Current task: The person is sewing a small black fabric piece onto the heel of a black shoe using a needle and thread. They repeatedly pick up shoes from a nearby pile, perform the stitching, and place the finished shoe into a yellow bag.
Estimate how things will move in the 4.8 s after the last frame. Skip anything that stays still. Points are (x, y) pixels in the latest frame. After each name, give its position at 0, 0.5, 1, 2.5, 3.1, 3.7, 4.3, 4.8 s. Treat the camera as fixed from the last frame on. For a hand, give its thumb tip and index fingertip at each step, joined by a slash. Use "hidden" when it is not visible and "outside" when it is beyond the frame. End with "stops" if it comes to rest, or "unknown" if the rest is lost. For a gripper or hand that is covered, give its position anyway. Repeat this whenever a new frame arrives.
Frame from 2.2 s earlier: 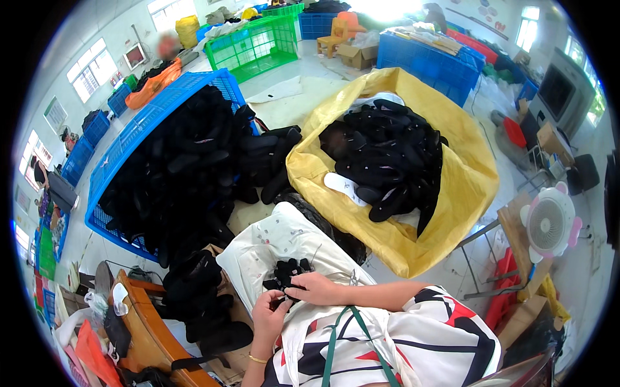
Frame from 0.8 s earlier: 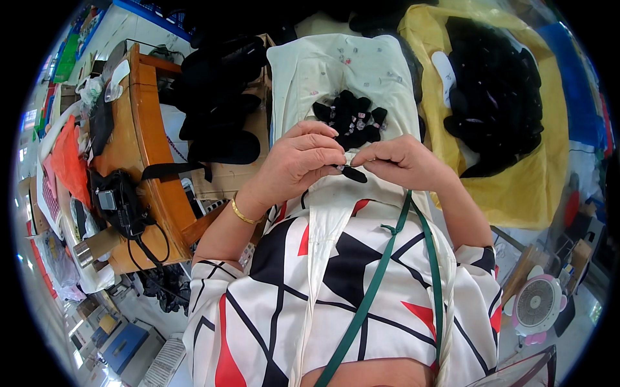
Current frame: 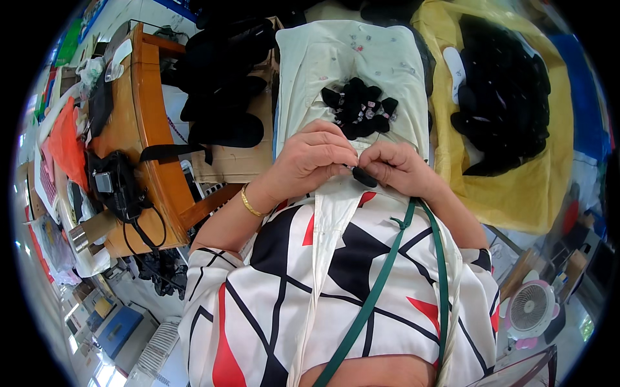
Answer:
black fabric shoe: hidden hidden hidden hidden hidden (217, 35) (238, 15) (332, 31)
small black fabric bow with gem: (360, 175) (364, 177) (365, 174) (333, 139) (337, 121) (371, 101) (369, 96) (402, 77)
sewing needle with black thread: (356, 165) (359, 168) (359, 165) hidden (441, 125) hidden hidden hidden
left hand: (347, 167)/(354, 162) (353, 173)/(357, 165) (352, 174)/(357, 161) (348, 150)/(347, 141) (343, 122)/(341, 116) (323, 91)/(320, 85) (244, 37)/(238, 38) (351, 54)/(350, 77)
right hand: (366, 168)/(360, 168) (371, 169)/(363, 170) (367, 165)/(367, 169) (358, 148)/(360, 142) (464, 109)/(458, 112) (367, 106)/(368, 103) (376, 97)/(375, 96) (408, 85)/(411, 73)

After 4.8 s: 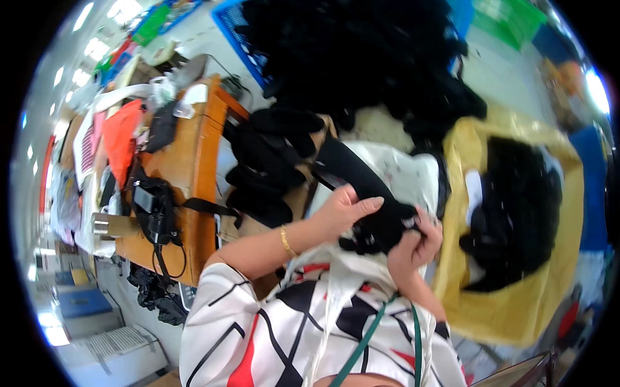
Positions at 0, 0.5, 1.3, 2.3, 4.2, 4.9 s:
black fabric shoe: (363, 189) (358, 210) (354, 210) (354, 210) (371, 203) (371, 203)
small black fabric bow with gem: (410, 222) (383, 193) (382, 234) hidden (376, 217) (359, 231)
sewing needle with black thread: hidden hidden (384, 230) (360, 218) (399, 226) (447, 226)
left hand: (377, 194)/(371, 212) (362, 221)/(369, 208) (353, 208)/(356, 209) (355, 214)/(357, 216) (382, 221)/(385, 211) (368, 234)/(366, 228)
right hand: (414, 228)/(417, 221) (391, 203)/(389, 201) (392, 231)/(389, 228) (367, 226)/(365, 224) (409, 217)/(403, 222) (453, 227)/(450, 224)

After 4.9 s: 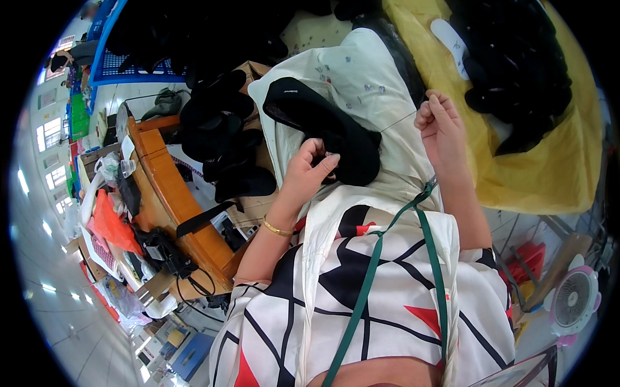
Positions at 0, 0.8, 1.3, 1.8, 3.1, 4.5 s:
small black fabric bow with gem: (325, 158) (331, 155) (332, 155) (347, 165) (355, 167) (307, 169)
sewing needle with black thread: (426, 99) (339, 154) (339, 154) (353, 164) (364, 162) hidden
left hand: (337, 155)/(333, 149) (321, 149)/(328, 147) (323, 150)/(330, 147) (341, 163)/(341, 153) (351, 165)/(351, 159) (319, 167)/(318, 164)
right hand: (435, 96)/(428, 94) (353, 161)/(348, 155) (354, 161)/(349, 156) (359, 166)/(358, 168) (363, 165)/(365, 165) (325, 154)/(329, 151)

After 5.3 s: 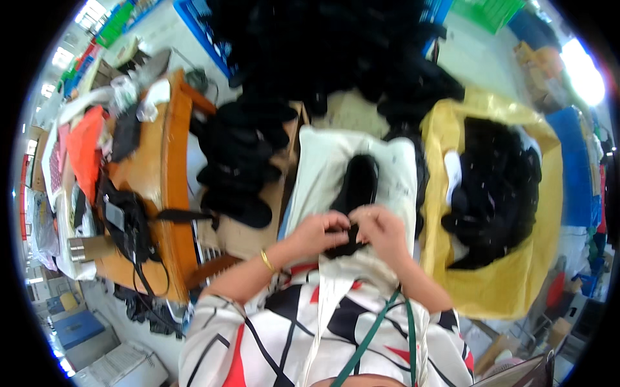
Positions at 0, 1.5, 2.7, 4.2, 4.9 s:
sewing needle with black thread: hidden (353, 234) hidden (382, 194) (351, 236)
left hand: (344, 238)/(343, 235) (339, 247)/(343, 240) (335, 251)/(345, 241) (343, 240)/(346, 236) (341, 241)/(339, 229)
right hand: (362, 219)/(361, 224) (363, 240)/(361, 236) (348, 236)/(350, 234) (388, 192)/(382, 196) (360, 241)/(358, 236)

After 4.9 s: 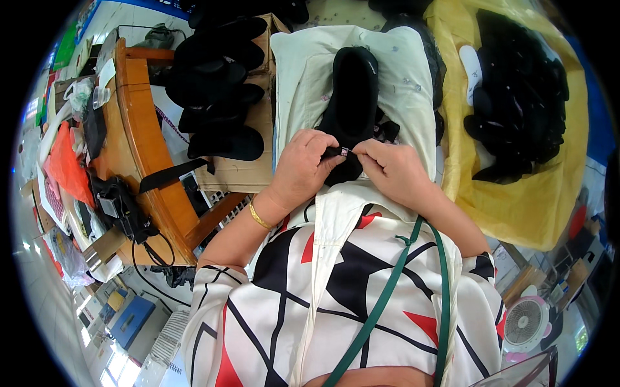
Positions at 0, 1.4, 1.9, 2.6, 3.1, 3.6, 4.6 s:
black fabric shoe: (351, 108) (350, 108) (340, 91) (353, 102) (346, 109) (345, 121) (350, 113)
sewing needle with black thread: (351, 151) (349, 150) hidden hidden hidden (340, 102) (399, 75)
left hand: (340, 158)/(334, 144) (336, 165)/(336, 155) (331, 164)/(341, 151) (351, 157)/(355, 149) (344, 159)/(345, 151) (333, 162)/(337, 152) (331, 165)/(307, 164)
right hand: (364, 157)/(360, 151) (354, 154)/(357, 147) (341, 139)/(346, 137) (341, 133)/(347, 133) (346, 92)/(346, 107) (339, 89)/(338, 104) (411, 57)/(399, 66)

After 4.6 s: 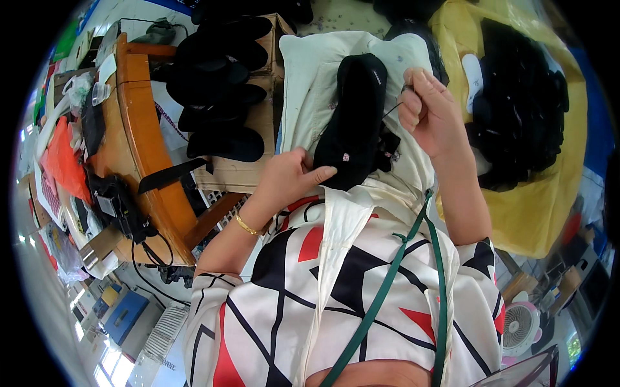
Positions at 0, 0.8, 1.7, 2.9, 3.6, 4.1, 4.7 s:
black fabric shoe: (353, 121) (304, 129) (322, 125) (309, 113) (321, 130) stops
small black fabric bow with gem: (346, 158) (276, 108) (303, 97) hidden (301, 100) stops
sewing needle with black thread: (405, 89) (369, 76) (344, 105) (325, 140) (327, 114) (310, 106) (314, 108)
left hand: (332, 172)/(308, 169) (275, 63)/(282, 57) (307, 71)/(285, 90) (289, 86)/(275, 93) (301, 97)/(297, 100) (300, 98)/(299, 101) (303, 100)/(302, 105)
right hand: (418, 71)/(406, 79) (378, 78)/(378, 75) (344, 116)/(366, 128) (320, 164)/(335, 159) (335, 126)/(333, 127) (321, 117)/(323, 118) (322, 116)/(324, 111)

